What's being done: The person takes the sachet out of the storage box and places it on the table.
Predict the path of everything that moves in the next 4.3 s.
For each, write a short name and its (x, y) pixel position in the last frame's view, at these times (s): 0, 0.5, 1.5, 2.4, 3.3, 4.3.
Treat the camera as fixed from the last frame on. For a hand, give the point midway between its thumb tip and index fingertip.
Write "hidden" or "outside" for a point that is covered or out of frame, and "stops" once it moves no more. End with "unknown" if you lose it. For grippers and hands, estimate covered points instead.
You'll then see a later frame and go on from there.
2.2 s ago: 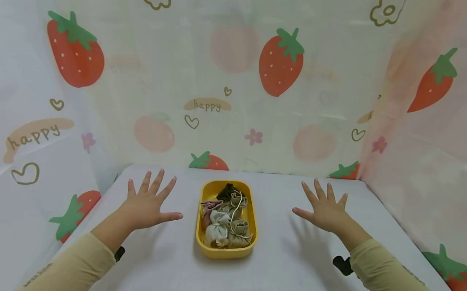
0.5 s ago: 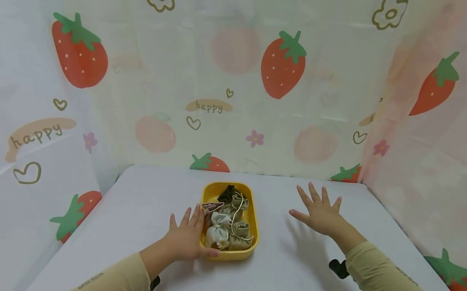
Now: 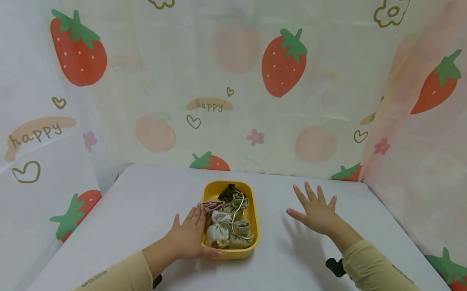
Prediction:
right hand: (284, 194) (283, 195) (267, 188) (245, 208) (240, 215) (233, 223)

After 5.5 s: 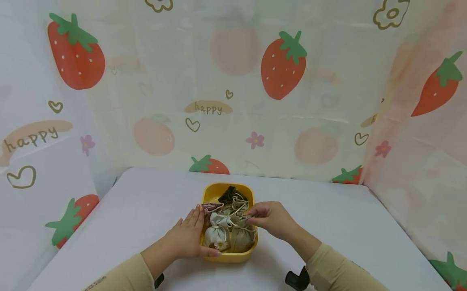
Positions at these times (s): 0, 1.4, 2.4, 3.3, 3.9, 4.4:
khaki drawstring sachet: (242, 235) (259, 210) (280, 196) (286, 198) (287, 205) (287, 205)
right hand: (242, 215) (260, 191) (280, 179) (285, 183) (286, 189) (286, 188)

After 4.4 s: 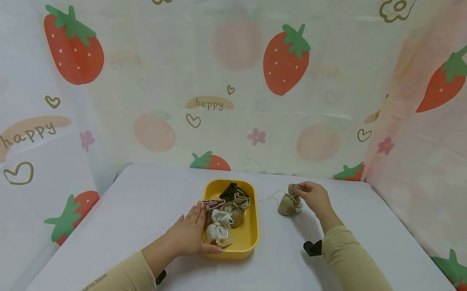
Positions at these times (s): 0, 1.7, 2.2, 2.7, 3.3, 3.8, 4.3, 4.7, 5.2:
right hand: (288, 185) (266, 179) (247, 189) (236, 202) (228, 214) (224, 214) (220, 213) (219, 212) (220, 222)

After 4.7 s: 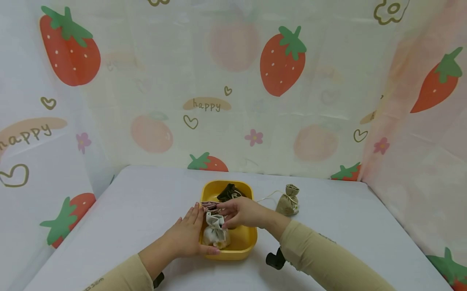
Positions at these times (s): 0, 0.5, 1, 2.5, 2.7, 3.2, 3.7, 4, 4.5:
white drawstring sachet: (215, 231) (216, 233) (216, 235) (228, 223) (229, 221) (236, 214) (245, 209) (255, 203) (277, 193)
right hand: (217, 213) (218, 223) (219, 224) (232, 203) (234, 202) (240, 196) (250, 191) (259, 186) (280, 177)

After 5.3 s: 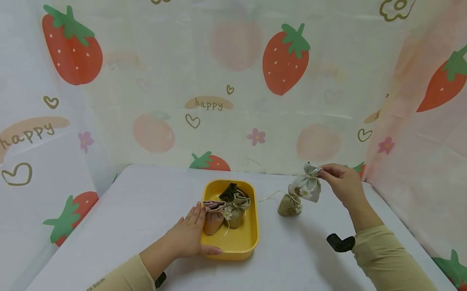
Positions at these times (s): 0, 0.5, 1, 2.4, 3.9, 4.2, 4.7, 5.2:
white drawstring sachet: (307, 184) (316, 182) (316, 185) (307, 201) stops
right hand: (308, 169) (318, 167) (317, 171) (307, 186) (313, 178) (307, 175) (285, 174) (262, 183)

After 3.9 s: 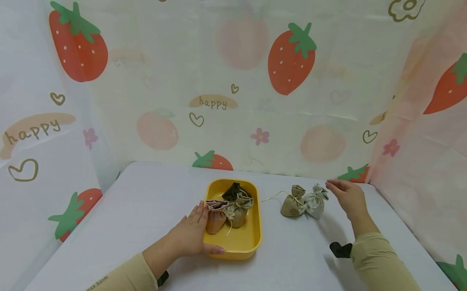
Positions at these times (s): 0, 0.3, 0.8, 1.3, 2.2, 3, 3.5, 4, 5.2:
khaki sachet with white flower: (239, 213) (239, 213) (239, 213) (239, 213) (239, 213) (238, 212) (238, 213) (237, 213) (248, 208)
right hand: (317, 179) (310, 176) (289, 175) (265, 183) (247, 199) (244, 203) (243, 204) (242, 202) (251, 188)

